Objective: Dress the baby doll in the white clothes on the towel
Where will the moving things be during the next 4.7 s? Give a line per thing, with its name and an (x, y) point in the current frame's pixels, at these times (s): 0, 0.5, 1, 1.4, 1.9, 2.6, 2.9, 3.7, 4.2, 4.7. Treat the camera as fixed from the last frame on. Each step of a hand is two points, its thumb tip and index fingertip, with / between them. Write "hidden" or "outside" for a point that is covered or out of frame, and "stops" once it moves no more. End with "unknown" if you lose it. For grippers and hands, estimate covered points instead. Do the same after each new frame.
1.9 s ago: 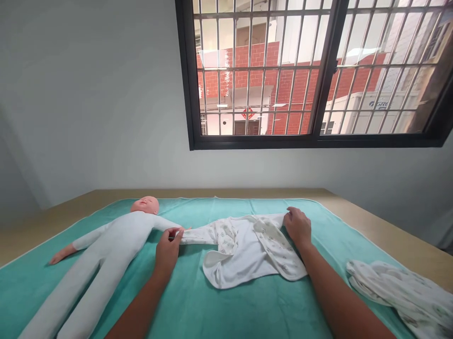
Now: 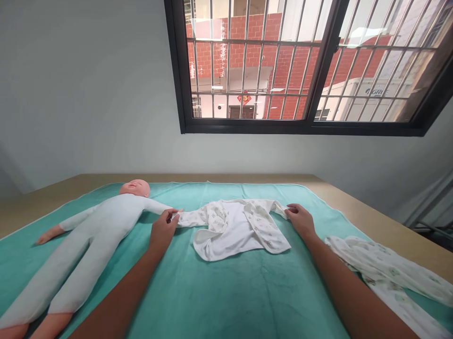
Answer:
left hand: (178, 215)/(178, 213) (172, 212)/(172, 207) (169, 214)/(169, 211) (170, 218)/(170, 220) (171, 219)/(172, 222) (196, 230)/(199, 220) (204, 228)/(197, 232) (211, 260)/(219, 254) (202, 248)/(209, 248) (211, 238)/(213, 245)
right hand: (287, 211)/(288, 208) (302, 205)/(305, 203) (302, 206)/(304, 203) (294, 210)/(296, 208) (301, 211)/(296, 203) (274, 216)/(270, 210) (272, 219)/(272, 219) (280, 238)/(290, 245) (288, 237)/(285, 230) (288, 246)/(283, 235)

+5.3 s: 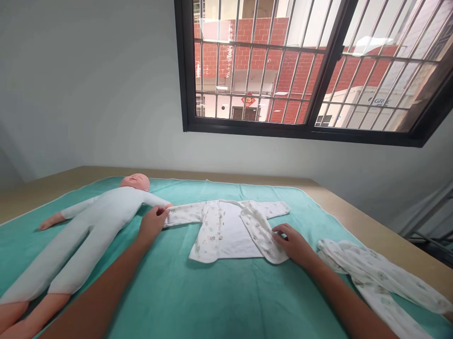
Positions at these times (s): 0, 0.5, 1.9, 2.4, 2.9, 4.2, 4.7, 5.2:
white patterned baby shirt: (234, 230) (234, 229) (235, 225) (235, 225) (235, 225) (235, 225) (226, 226) (219, 224)
baby doll with white cloth body: (110, 211) (110, 211) (110, 211) (110, 211) (102, 196) (239, 215) (240, 211) (238, 210)
left hand: (170, 210)/(167, 214) (173, 208)/(174, 201) (211, 250)/(218, 240) (63, 218)/(73, 219) unknown
right hand: (275, 234)/(272, 234) (267, 240)/(262, 225) (260, 250)/(254, 234) (167, 206)/(169, 202) (128, 173)/(132, 178) (250, 193)/(251, 204) (211, 202)/(206, 194) (202, 198)/(204, 198)

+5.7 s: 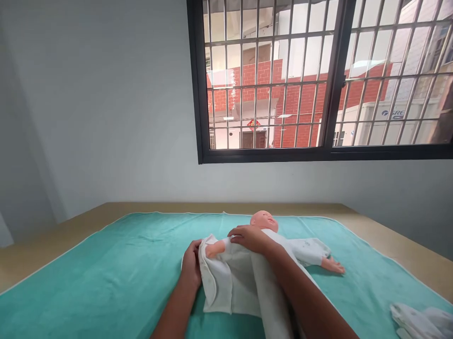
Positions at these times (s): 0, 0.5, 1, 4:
white patterned baby shirt: (241, 275) (243, 276) (246, 275) (238, 264)
baby doll with white cloth body: (273, 260) (272, 261) (270, 261) (250, 270)
left hand: (207, 241)/(210, 245) (229, 240)/(225, 246) (235, 240)/(235, 246) (193, 276)/(195, 261)
right hand: (233, 237)/(229, 238) (234, 244)/(233, 247) (242, 237)/(236, 235) (269, 260)/(267, 243)

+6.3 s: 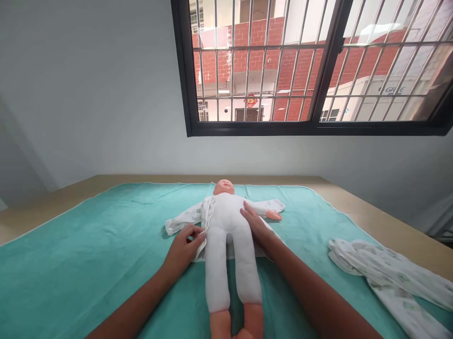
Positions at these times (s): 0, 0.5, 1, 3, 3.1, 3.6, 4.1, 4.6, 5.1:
white patterned baby shirt: (216, 224) (223, 215) (225, 218) (226, 223) (226, 224) (216, 219) (220, 222) stops
baby doll with white cloth body: hidden hidden (225, 214) (222, 222) (221, 222) (217, 221) (219, 222) (222, 223) (223, 226)
left hand: (205, 233)/(204, 238) (248, 222)/(249, 228) (268, 220)/(264, 211) (232, 204)/(234, 202) (224, 205)/(229, 202) (214, 252)/(215, 237) (204, 232)/(200, 222) (213, 237)/(202, 218) (211, 245)/(205, 218)

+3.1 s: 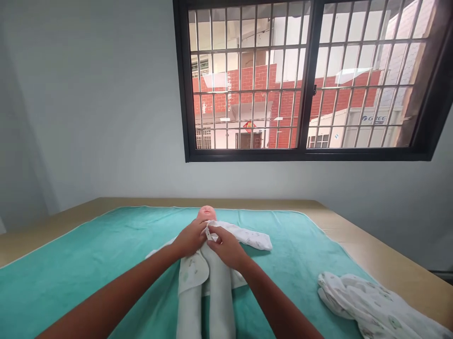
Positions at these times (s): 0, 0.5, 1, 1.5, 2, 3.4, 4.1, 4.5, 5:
white patterned baby shirt: (209, 252) (200, 247) (205, 249) (203, 249) (204, 251) stops
left hand: (210, 231)/(215, 229) (193, 284)/(197, 266) (186, 261)/(185, 249) (195, 267)/(188, 245) (191, 276)/(190, 245) (182, 262)/(183, 257) (187, 266)/(186, 253) stops
right hand: (210, 243)/(203, 229) (236, 289)/(232, 281) (236, 276)/(232, 275) (218, 277)/(217, 286) (229, 265)/(229, 255) (224, 276)/(219, 273) (218, 279)/(218, 269) (215, 287)/(209, 277) (218, 286)/(213, 289)

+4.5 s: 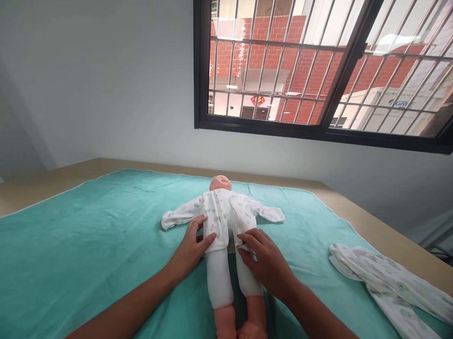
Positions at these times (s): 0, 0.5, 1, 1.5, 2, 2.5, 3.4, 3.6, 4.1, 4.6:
white patterned baby shirt: (228, 218) (228, 218) (229, 220) (233, 223) (236, 230) (235, 232) (234, 234) (234, 235) stops
baby doll with white cloth body: (228, 220) (228, 220) (229, 222) (233, 225) (232, 237) stops
left hand: (214, 231)/(209, 218) (213, 230)/(208, 218) (214, 231)/(210, 213) (217, 246)/(214, 210) (214, 234)/(216, 217) (202, 232)/(210, 213) (214, 251)/(213, 247) (220, 273)/(218, 260) (225, 276)/(221, 276) (229, 290)/(227, 292)
right hand: (243, 248)/(236, 239) (251, 248)/(244, 250) (254, 230)/(253, 230) (250, 237)/(254, 233) (256, 238)/(262, 248) (261, 229)/(266, 238) (245, 247)/(253, 249) (252, 236)/(257, 246) (241, 251)/(236, 252) (236, 254)/(229, 230)

